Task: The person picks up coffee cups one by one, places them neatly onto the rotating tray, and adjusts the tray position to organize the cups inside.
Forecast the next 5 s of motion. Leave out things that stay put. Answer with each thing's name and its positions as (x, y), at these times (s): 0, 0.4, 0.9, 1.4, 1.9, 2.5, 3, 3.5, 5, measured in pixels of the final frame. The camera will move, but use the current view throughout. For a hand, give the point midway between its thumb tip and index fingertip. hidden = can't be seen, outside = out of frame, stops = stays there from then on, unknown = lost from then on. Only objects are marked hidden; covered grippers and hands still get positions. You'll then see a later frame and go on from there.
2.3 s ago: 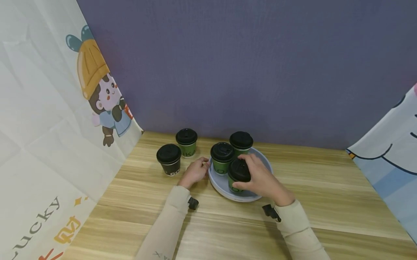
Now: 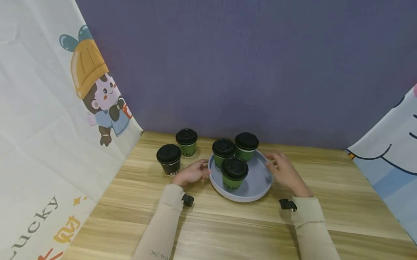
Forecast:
green coffee cup with black lid: (234, 174) (230, 177) (229, 177) (230, 176) (228, 177) (226, 176) (224, 175) (224, 174) (224, 171)
green coffee cup with black lid: (223, 154) (223, 156) (224, 155) (224, 154) (225, 155) (226, 154) (226, 154) (228, 153) (232, 152)
green coffee cup with black lid: (246, 147) (247, 153) (248, 153) (249, 154) (250, 156) (251, 157) (251, 158) (253, 158) (257, 161)
black coffee cup with white lettering: (169, 160) (169, 160) (169, 160) (169, 160) (169, 160) (169, 160) (169, 162) (169, 162) (188, 162)
left hand: (212, 167) (210, 168) (209, 165) (205, 155) (181, 139) (171, 143) (172, 150) (173, 152) (191, 153)
right hand: (269, 160) (272, 169) (273, 170) (273, 172) (273, 177) (273, 179) (272, 182) (272, 183) (275, 182)

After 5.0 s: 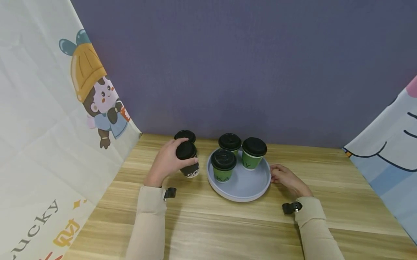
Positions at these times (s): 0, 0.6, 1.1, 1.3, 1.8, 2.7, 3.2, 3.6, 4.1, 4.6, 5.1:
green coffee cup with black lid: (223, 166) (223, 165) (222, 163) (222, 163) (221, 162) (223, 158) (223, 156) stops
green coffee cup with black lid: (230, 147) (232, 147) (233, 146) (233, 146) (233, 146) (235, 146) (237, 146) (237, 146) (240, 146) stops
green coffee cup with black lid: (253, 154) (255, 155) (255, 156) (255, 156) (256, 157) (256, 157) (257, 158) (256, 159) (258, 160) (258, 162) (259, 164)
black coffee cup with white lettering: (188, 160) (195, 161) (199, 163) (200, 164) (201, 164) (214, 168) (220, 169) (223, 170) (228, 171) (228, 174) (228, 175)
left hand: (193, 149) (202, 151) (207, 153) (209, 155) (209, 156) (224, 161) (229, 164) (233, 167) (238, 168) (238, 171) (238, 172)
right hand: (272, 172) (272, 174) (271, 175) (271, 176) (272, 171) (271, 172) (272, 174) (273, 176) (273, 178) (273, 183) (272, 185)

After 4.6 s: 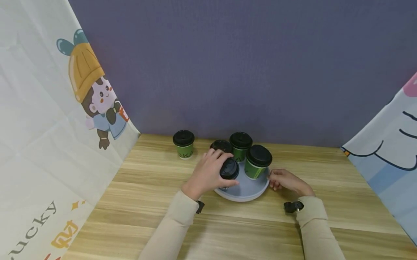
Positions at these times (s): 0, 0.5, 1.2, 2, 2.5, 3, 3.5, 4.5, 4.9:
black coffee cup with white lettering: (228, 174) (228, 175) (228, 175) (225, 173) (225, 172) (223, 171) (222, 172) (219, 168) (219, 168)
left hand: (238, 171) (238, 172) (239, 171) (237, 168) (237, 167) (235, 166) (234, 168) (197, 143) (191, 144)

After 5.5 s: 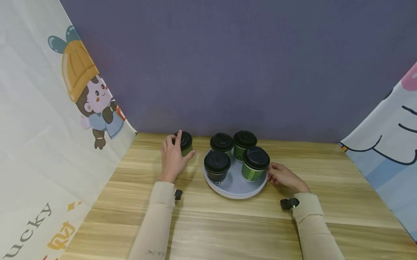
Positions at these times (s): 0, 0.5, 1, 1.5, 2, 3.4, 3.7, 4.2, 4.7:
green coffee cup with black lid: (244, 146) (244, 146) (245, 146) (247, 146) (248, 147) (250, 148) stops
green coffee cup with black lid: (182, 144) (183, 146) (184, 147) (185, 149) (184, 150) (201, 163) (210, 165) (222, 171) (232, 172)
left hand: (189, 141) (189, 143) (190, 143) (188, 141) (188, 142) (208, 155) (218, 160) (231, 168) (240, 170)

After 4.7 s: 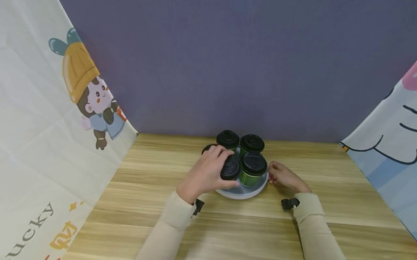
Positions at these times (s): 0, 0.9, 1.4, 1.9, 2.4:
green coffee cup with black lid: (253, 170) (253, 170) (259, 164) stops
green coffee cup with black lid: (229, 172) (236, 169) (238, 171) stops
left hand: (239, 170) (246, 166) (248, 169) stops

